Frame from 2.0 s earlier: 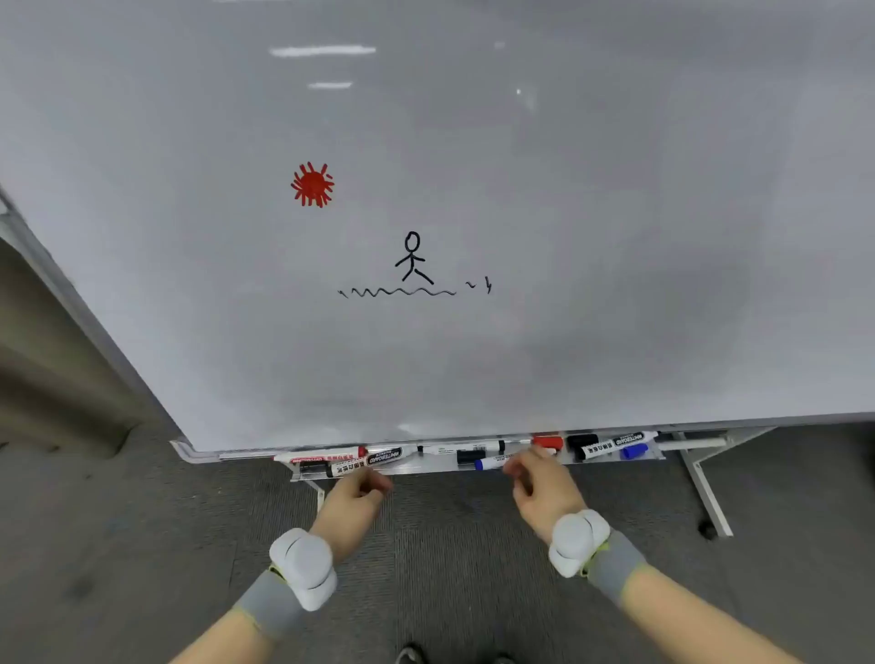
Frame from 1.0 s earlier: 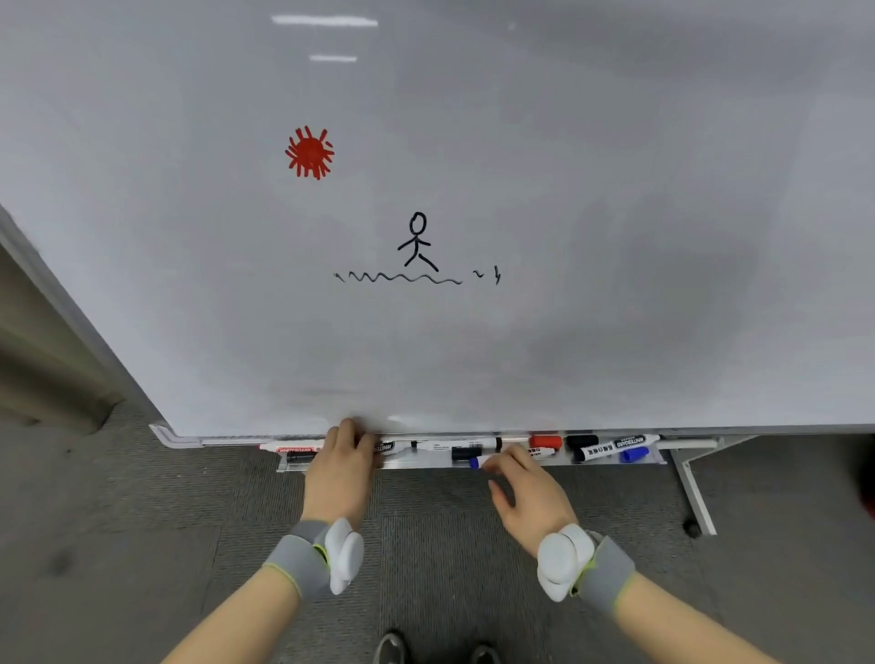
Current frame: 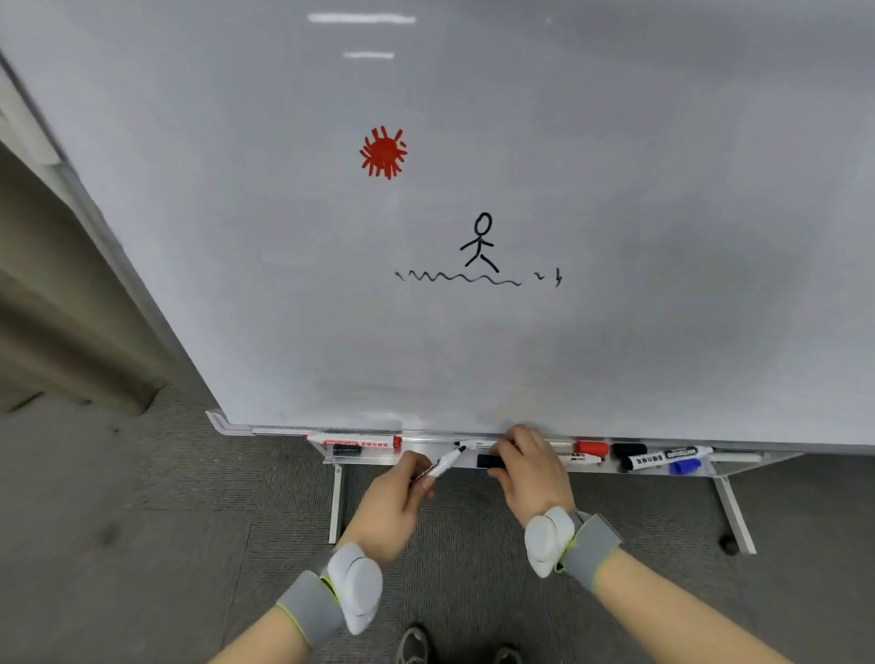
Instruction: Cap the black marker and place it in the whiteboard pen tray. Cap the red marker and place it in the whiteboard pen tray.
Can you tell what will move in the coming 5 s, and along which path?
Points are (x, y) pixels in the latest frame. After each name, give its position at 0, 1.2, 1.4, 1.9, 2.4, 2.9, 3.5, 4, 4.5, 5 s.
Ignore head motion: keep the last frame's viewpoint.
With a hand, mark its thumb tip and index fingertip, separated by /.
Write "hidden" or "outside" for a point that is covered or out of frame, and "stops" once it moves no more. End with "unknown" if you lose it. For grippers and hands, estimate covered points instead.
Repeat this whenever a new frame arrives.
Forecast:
black whiteboard marker: (440, 467) (409, 459) (414, 463) (413, 463) (417, 450) stops
black whiteboard marker: (481, 445) (481, 445) (481, 445) (481, 445) (481, 445) (481, 445) (481, 445) (480, 441) (458, 438) (462, 438)
black marker cap: (489, 461) (453, 454) (454, 455) (449, 457) (461, 454) (474, 451) stops
black marker cap: (347, 450) (347, 450) (347, 450) (347, 450) (348, 451) (358, 452) (413, 454) (408, 461) (403, 440) (408, 440)
left hand: (433, 473)/(433, 471) (408, 459)/(414, 442) (405, 466)/(414, 451) (417, 464)/(414, 449) (342, 478)/(339, 463) (343, 465)/(346, 458) (407, 459)/(417, 451) (415, 459)/(416, 450) (404, 446)/(403, 437) (410, 446)/(407, 439)
right hand: (495, 486)/(502, 469) (458, 453)/(446, 444) (463, 455)/(449, 449) (431, 451)/(432, 444) (449, 473)/(454, 456) (517, 457)/(514, 455) (525, 470)/(522, 453) (510, 481)/(502, 453) (500, 488)/(467, 437) (500, 486)/(467, 442)

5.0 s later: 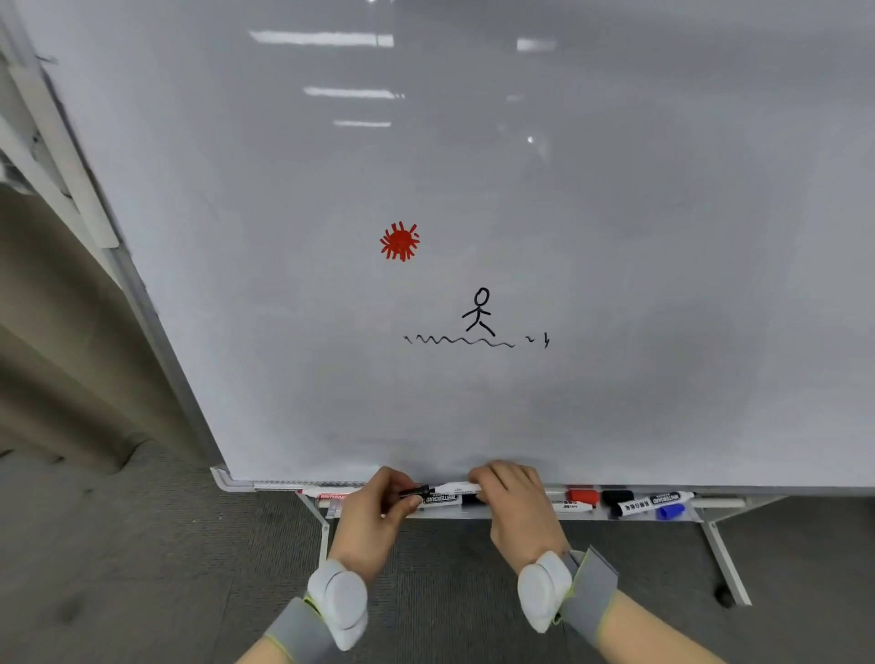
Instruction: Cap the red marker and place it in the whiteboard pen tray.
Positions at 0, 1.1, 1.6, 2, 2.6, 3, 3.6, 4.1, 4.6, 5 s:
black whiteboard marker: (461, 489) (481, 532) (475, 543) (454, 509) (449, 476) (433, 493) (394, 496) (409, 498) (428, 502) (447, 505)
red whiteboard marker: (331, 494) (331, 494) (331, 494) (331, 494) (331, 494) (358, 487) (350, 439) (431, 492) (475, 506) (487, 511)
black marker cap: (413, 491) (451, 538) (432, 551) (425, 533) (413, 500) hidden hidden hidden hidden (521, 477)
left hand: (416, 497)/(414, 490) (448, 525)/(460, 523) (437, 541)/(445, 545) (440, 537)/(453, 532) (409, 497)/(418, 488) (351, 521)/(361, 500) (370, 455)/(363, 424) (426, 488)/(415, 481) (466, 512)/(456, 505) (475, 518)/(467, 508)
right hand: (501, 536)/(469, 492) (505, 534)/(481, 515) (482, 527)/(479, 520) (451, 508)/(450, 493) (455, 479)/(448, 474) (445, 497)/(434, 483) (423, 481)/(419, 466) (458, 498)/(452, 486) (611, 544)/(596, 515) (590, 495)/(590, 490)

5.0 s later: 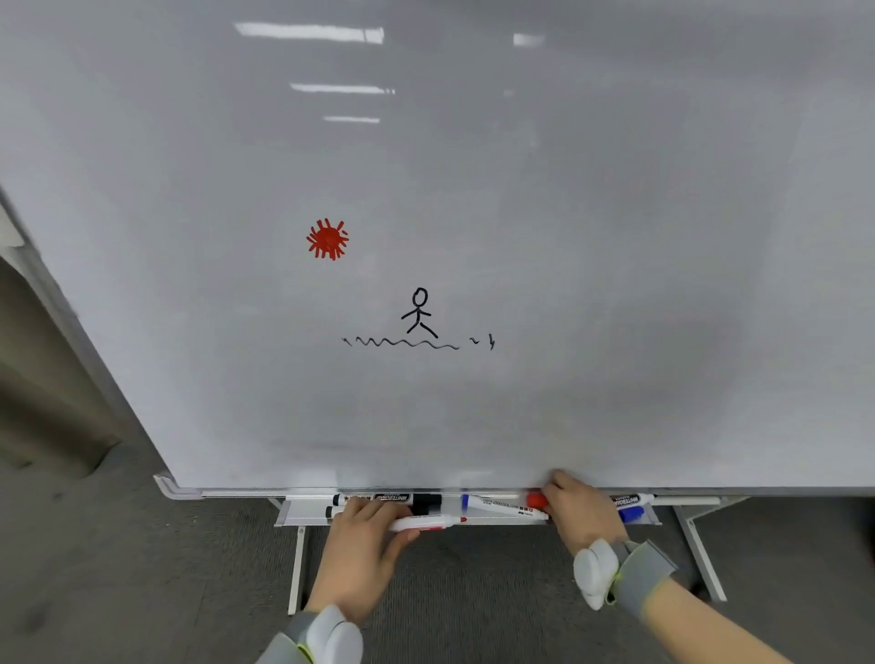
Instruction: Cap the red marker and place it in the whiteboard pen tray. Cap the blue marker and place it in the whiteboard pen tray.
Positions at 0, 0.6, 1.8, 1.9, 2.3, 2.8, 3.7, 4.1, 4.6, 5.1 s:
red whiteboard marker: (418, 523) (437, 513) (436, 517) (438, 517) (440, 501) (458, 525) (451, 507) stops
blue whiteboard marker: (505, 509) (505, 509) (505, 509) (505, 509) (505, 509) (505, 509) (505, 509) (505, 509) (523, 505) (505, 506)
red marker cap: (537, 500) (501, 504) (487, 516) (490, 514) (489, 502) (496, 517) (499, 507) stops
left hand: (417, 527)/(414, 516) (440, 519)/(429, 508) (436, 510)/(446, 490) (439, 510)/(446, 490) (437, 497)/(444, 492) (463, 516)/(458, 497) (366, 516)/(365, 499) (439, 514)/(446, 500) (496, 520)/(504, 513) (473, 512)/(477, 505)
right hand: (546, 500)/(546, 494) (501, 505)/(491, 484) (477, 519)/(470, 516) (480, 517)/(479, 520) (488, 503)/(481, 507) (484, 517)/(469, 511) (531, 547)/(517, 509) (546, 567)/(535, 528) (535, 524)/(539, 496) (617, 510)/(644, 493)

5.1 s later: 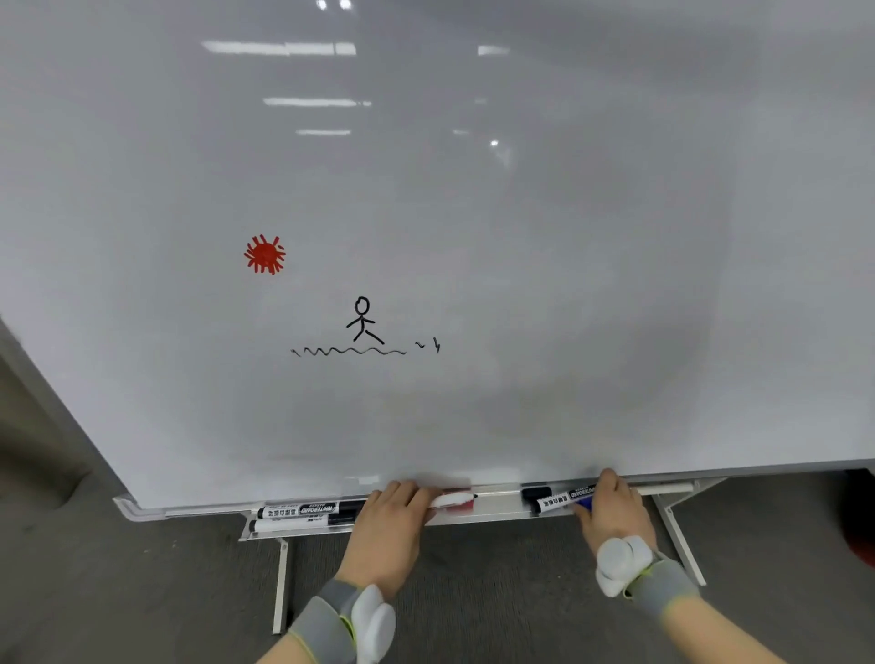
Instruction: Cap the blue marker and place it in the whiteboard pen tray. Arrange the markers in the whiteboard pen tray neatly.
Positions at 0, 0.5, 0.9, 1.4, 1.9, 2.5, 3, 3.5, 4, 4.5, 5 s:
blue whiteboard marker: (446, 501) (436, 525) (436, 554) (422, 598) (443, 641) (406, 529) (402, 512) stops
black whiteboard marker: (565, 500) (565, 500) (565, 500) (565, 500) (565, 500) (565, 500) (563, 503) (478, 518) (428, 525) (417, 524) (436, 558)
blue marker cap: (584, 504) (573, 496) (502, 504) (477, 518) (487, 588) (460, 511) stops
black marker cap: (535, 494) (535, 494) (535, 494) (535, 494) (535, 494) (535, 494) (535, 494) (520, 499) (504, 504) (466, 513) (472, 570)
left hand: (430, 511)/(436, 505) (419, 509)/(420, 501) (425, 516)/(424, 501) (424, 536)/(429, 517) (442, 581)/(447, 559) (360, 569)/(372, 541) (412, 538)/(428, 514) (461, 513)/(455, 506) (402, 522)/(406, 508) (399, 522)/(400, 508) (423, 543)/(414, 544)
right hand: (575, 500)/(600, 483) (567, 497)/(581, 485) (484, 504)/(493, 503) (467, 525)/(457, 519) (480, 596)/(469, 587) (461, 511)/(457, 494) (612, 556)/(593, 526) (498, 511)/(492, 500) (511, 506)/(500, 498) (462, 514)/(452, 502) (460, 568)/(464, 562)

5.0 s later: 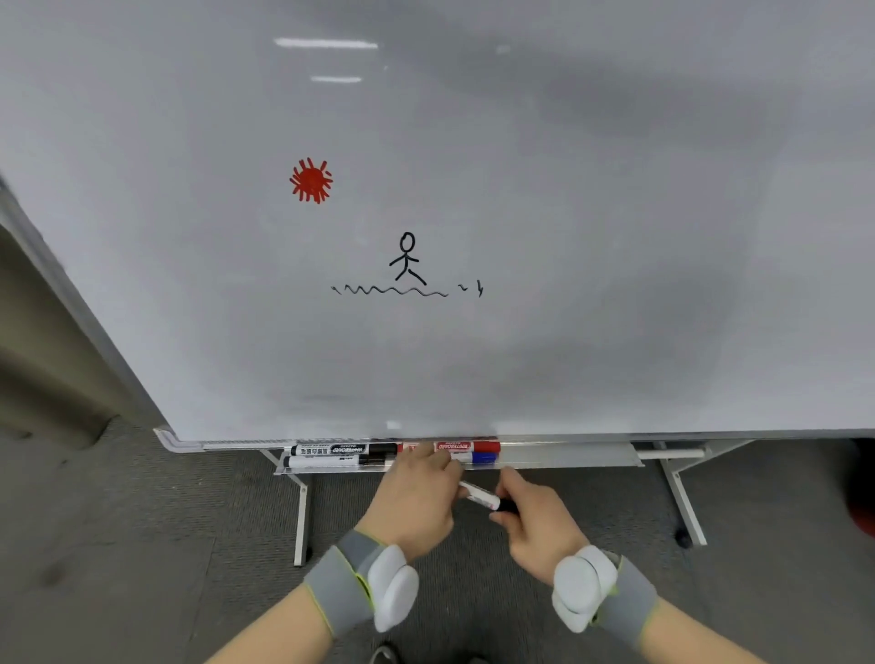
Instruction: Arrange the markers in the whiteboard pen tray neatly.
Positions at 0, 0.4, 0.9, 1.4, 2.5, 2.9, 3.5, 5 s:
black whiteboard marker: (330, 449) (330, 449) (330, 449) (330, 449) (330, 449) (330, 449) (302, 446) (318, 445)
black whiteboard marker: (323, 461) (323, 461) (297, 461) (365, 447) (491, 451) (397, 455) (296, 461) (314, 462)
blue whiteboard marker: (462, 459) (462, 459) (462, 459) (462, 459) (462, 459) (462, 459) (432, 444) (451, 453)
black whiteboard marker: (473, 494) (534, 449) (552, 442) (550, 440) (541, 452) (513, 431) (551, 442) (551, 442)
black marker cap: (372, 460) (372, 460) (371, 464) (411, 458) (426, 452) (431, 450) (372, 459) (397, 460)
black marker cap: (509, 507) (552, 474) (599, 440) (598, 439) (616, 446) (580, 448) (596, 440) (596, 440)
left hand: (457, 482)/(447, 482) (429, 486)/(429, 470) (349, 477)/(349, 468) (394, 444)/(397, 442) (483, 476)/(499, 444) (380, 471)/(394, 450) (353, 477)/(358, 449) (379, 482)/(379, 451)
right hand: (491, 506)/(497, 500) (566, 483)/(555, 462) (533, 468)/(523, 445) (457, 452)/(445, 458) (556, 471)/(541, 447) (507, 431)/(499, 411) (486, 493)/(478, 463) (490, 484)/(474, 449)

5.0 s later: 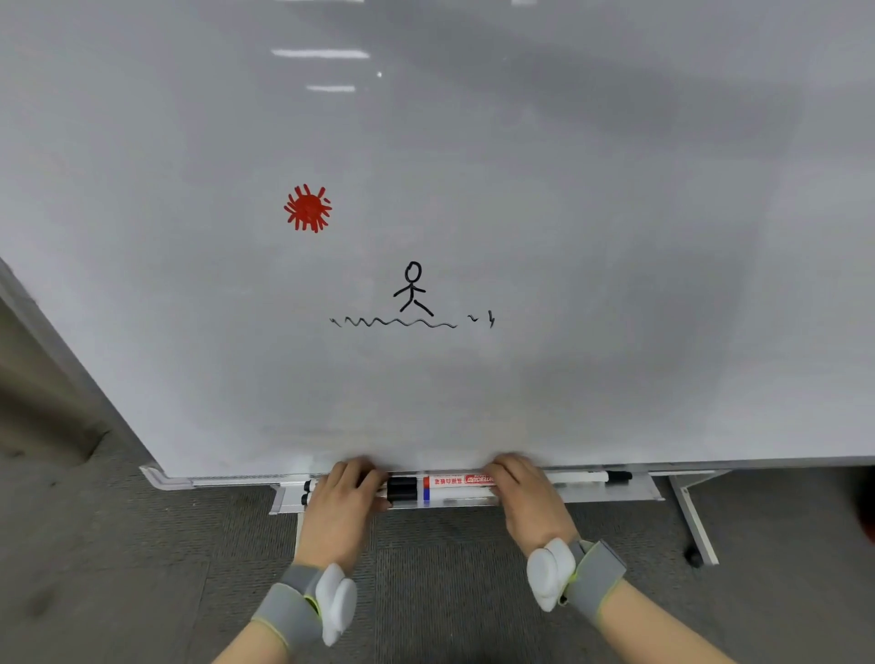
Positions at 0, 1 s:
black whiteboard marker: (316, 485) (347, 485)
black whiteboard marker: (312, 500) (340, 500)
left hand: (382, 522)/(382, 488) (437, 488)/(437, 484)
right hand: (501, 521)/(483, 484) (571, 516)/(561, 487)

